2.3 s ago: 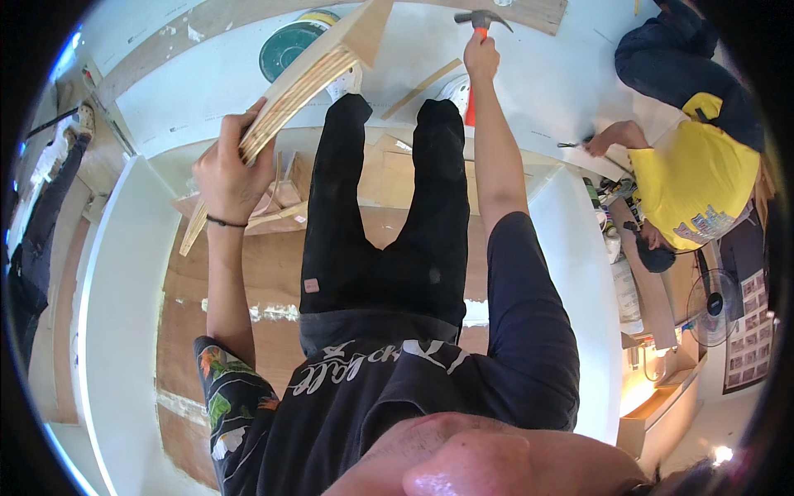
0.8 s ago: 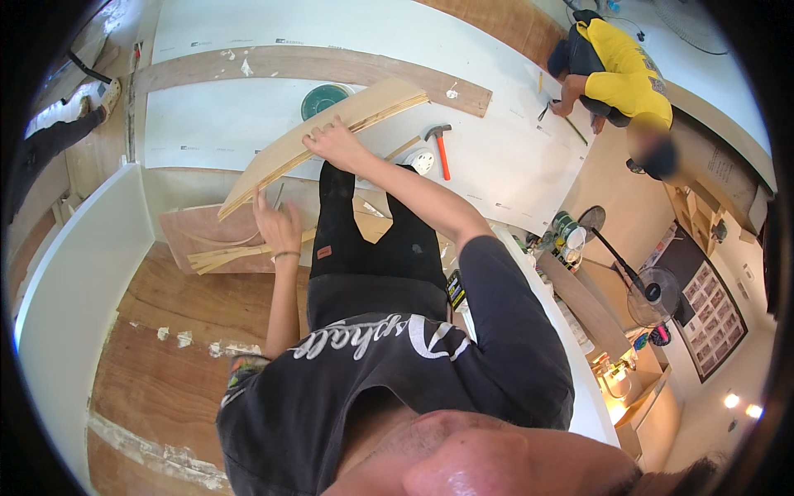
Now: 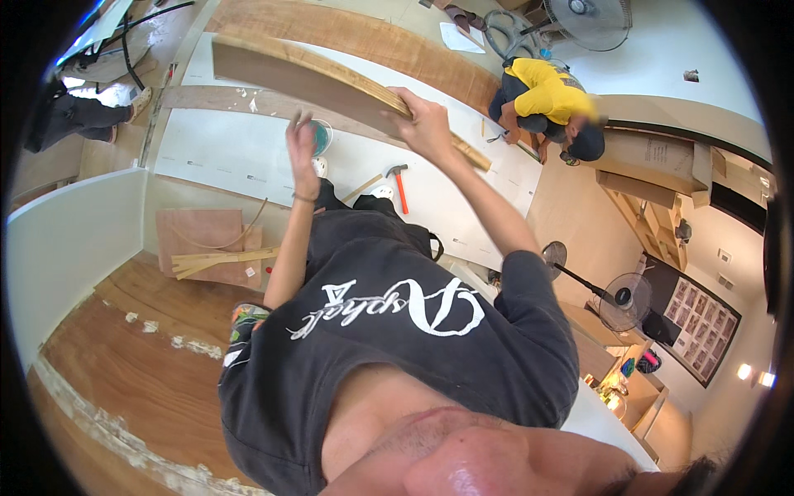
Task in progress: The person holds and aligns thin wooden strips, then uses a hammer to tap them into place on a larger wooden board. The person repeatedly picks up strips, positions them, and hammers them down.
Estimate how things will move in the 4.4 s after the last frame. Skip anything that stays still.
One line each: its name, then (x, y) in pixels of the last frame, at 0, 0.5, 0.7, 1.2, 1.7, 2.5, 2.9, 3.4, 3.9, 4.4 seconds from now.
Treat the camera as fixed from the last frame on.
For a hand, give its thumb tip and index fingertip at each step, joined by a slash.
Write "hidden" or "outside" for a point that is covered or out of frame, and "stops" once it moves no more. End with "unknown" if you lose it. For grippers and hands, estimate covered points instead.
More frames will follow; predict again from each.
thick plywood board: (345, 93) (331, 83) (337, 75) (290, 134) (300, 144) (287, 143) (287, 146) (282, 136) (256, 157) (251, 163)
left hand: (305, 135)/(296, 119) (327, 60)/(320, 34) (320, 84)/(331, 59) (311, 136)/(329, 120) (336, 142)/(341, 136) (266, 232)/(269, 233) (250, 262)/(249, 265) (244, 257)/(245, 266) (242, 256)/(242, 264) (243, 260)/(241, 271)
right hand: (381, 115)/(381, 95) (323, 115)/(346, 79) (360, 126)/(379, 92) (338, 132)/(334, 115) (341, 136)/(336, 114) (328, 139)/(319, 129) (333, 149)/(324, 137) (327, 138)/(323, 117) (272, 134)/(266, 105) (238, 138)/(235, 112)

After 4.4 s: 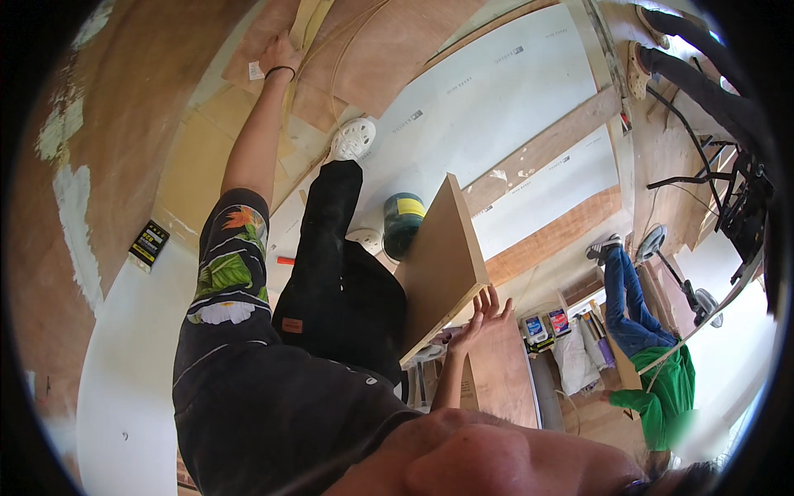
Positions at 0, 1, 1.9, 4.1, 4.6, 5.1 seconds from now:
thick plywood board: (442, 269) (442, 269) (442, 269) (442, 269) (412, 296) (405, 290)
thin wood veneer strip: (310, 22) (318, 36) (390, 21) (500, 378) (417, 375) (349, 331)
left hand: (300, 48)/(284, 34) (310, 50)/(299, 44) (351, 79)/(356, 82) (393, 343)/(409, 305) (423, 275)/(402, 229) (424, 245)/(422, 213)
right hand: (481, 313)/(512, 298) (479, 174)/(486, 157) (410, 70)/(408, 32) (511, 378)/(515, 356) (414, 369)/(414, 367) (373, 328)/(359, 316)

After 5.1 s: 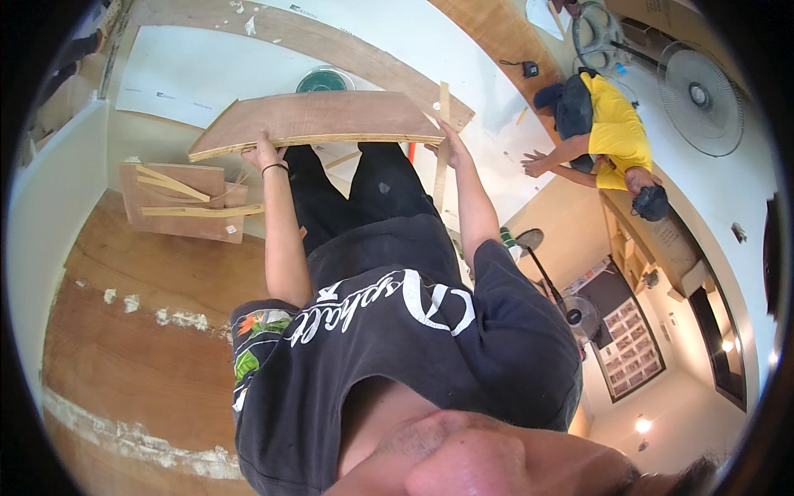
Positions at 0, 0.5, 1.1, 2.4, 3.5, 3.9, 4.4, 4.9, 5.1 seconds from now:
thick plywood board: (323, 124) (316, 153) (403, 123) (274, 161) (282, 177) (282, 172) (289, 174) (297, 173) (294, 160)
thin wood veneer strip: (443, 146) (451, 169) (402, 151) (298, 216) (254, 186) (258, 188) (260, 195) (269, 188) (271, 182)
left hand: (265, 130)/(247, 138) (249, 186)/(242, 184) (333, 152)/(346, 148) (234, 69)/(253, 87) (170, 106)/(233, 81) (173, 92)/(222, 72) (155, 87)/(206, 70) (180, 99)/(227, 70) (192, 104)/(235, 77)
right hand: (439, 119)/(432, 128) (435, 165)/(435, 162) (384, 213)/(405, 199) (306, 241)/(319, 222) (266, 233)/(287, 211) (278, 238)/(300, 221) (308, 279)/(329, 264) (318, 279)/(336, 264) (325, 280)/(342, 266)

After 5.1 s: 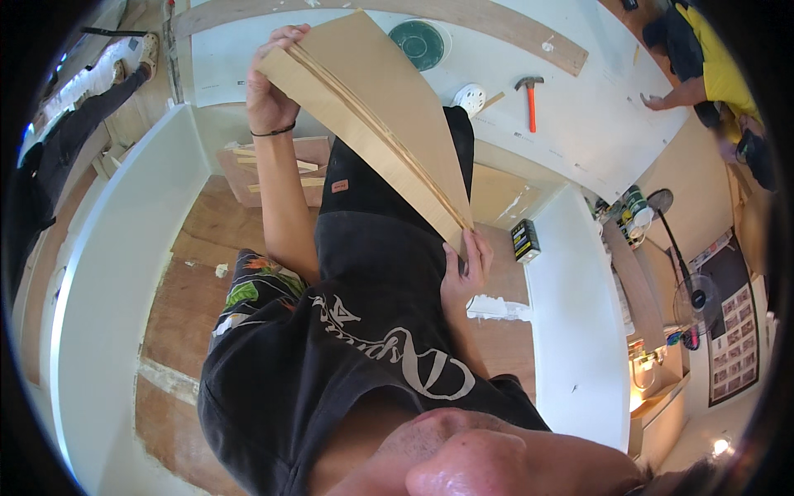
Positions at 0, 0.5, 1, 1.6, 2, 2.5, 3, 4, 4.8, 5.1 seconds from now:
thick plywood board: (378, 112) (370, 110) (368, 107) (351, 117) (351, 112) (362, 87) (377, 84) (374, 71) (365, 73) (376, 95)
thin wood veneer strip: (366, 143) (363, 145) (358, 141) (394, 135) (402, 100) (351, 137) (378, 146) (371, 129) (364, 131) (380, 140)
left hand: (244, 81)/(286, 41) (252, 92)/(279, 51) (247, 82)/(271, 50) (272, 64)/(306, 41) (252, 50)/(329, 38) (246, 73)/(340, 34) (257, 59)/(351, 31) (275, 42)/(329, 29) (271, 44)/(329, 31) (279, 29)/(317, 24)
right hand: (445, 247)/(464, 231) (448, 256)/(467, 239) (444, 253)/(462, 228) (373, 160)/(394, 128) (386, 159)/(406, 119) (358, 187)/(382, 128) (371, 186)/(398, 123) (356, 168)/(382, 113) (350, 164)/(376, 109) (353, 160)/(384, 105)

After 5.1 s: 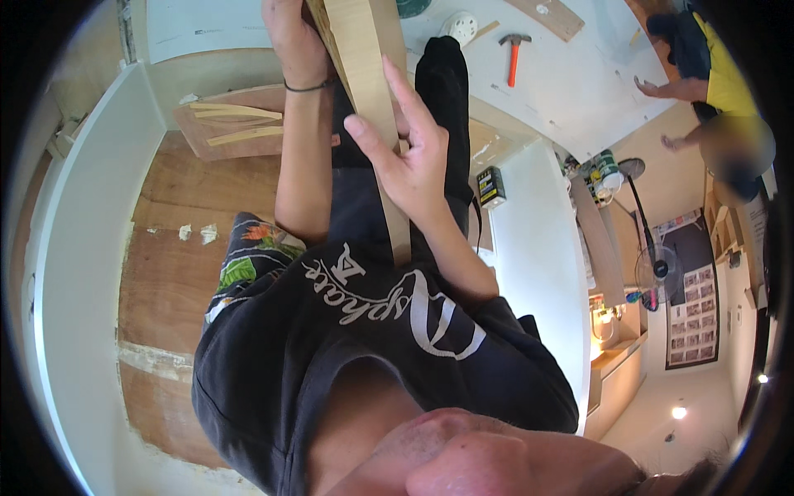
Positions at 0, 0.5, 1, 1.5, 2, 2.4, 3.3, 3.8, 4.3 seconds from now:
thick plywood board: (377, 56) (381, 60) (367, 68) (382, 94) (389, 82) (389, 85) (394, 70) (388, 78) (387, 90)
thin wood veneer strip: (376, 105) (369, 111) (348, 115) (452, 140) (462, 82) (474, 38) (476, 31) (482, 7) (413, 13)
right hand: (344, 127)/(381, 65) (337, 128)/(374, 63) (329, 137)/(361, 69) (486, 13)/outside (597, 6)/(615, 8) (596, 12)/(622, 25) (588, 20)/(623, 39) (538, 57)/(535, 37) (434, 78)/(468, 54)

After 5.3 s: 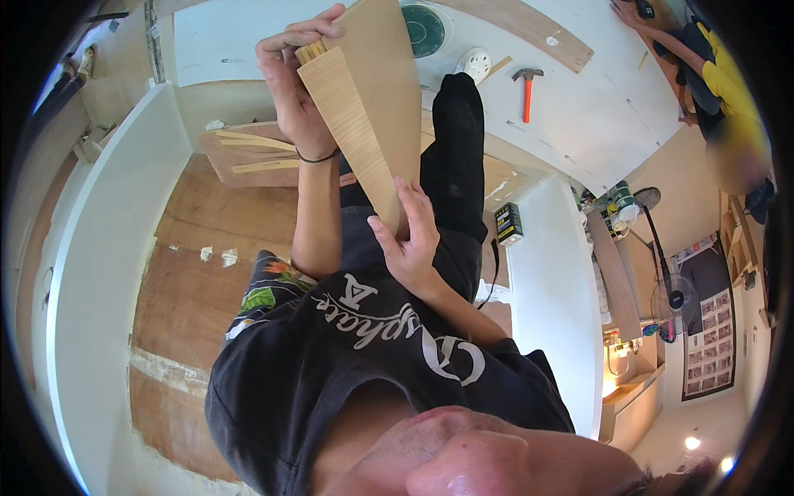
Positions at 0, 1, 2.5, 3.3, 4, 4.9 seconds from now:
thick plywood board: (376, 105) (377, 97) (376, 89) (375, 90) (377, 93) (373, 100)
thin wood veneer strip: (357, 146) (350, 138) (348, 134) (347, 134) (344, 138) (337, 139)
left hand: (242, 74)/(307, 31) (248, 79)/(305, 42) (257, 69)/(308, 44) (252, 75)/(307, 44) (301, 59)/(303, 47) (292, 59)/(291, 44)

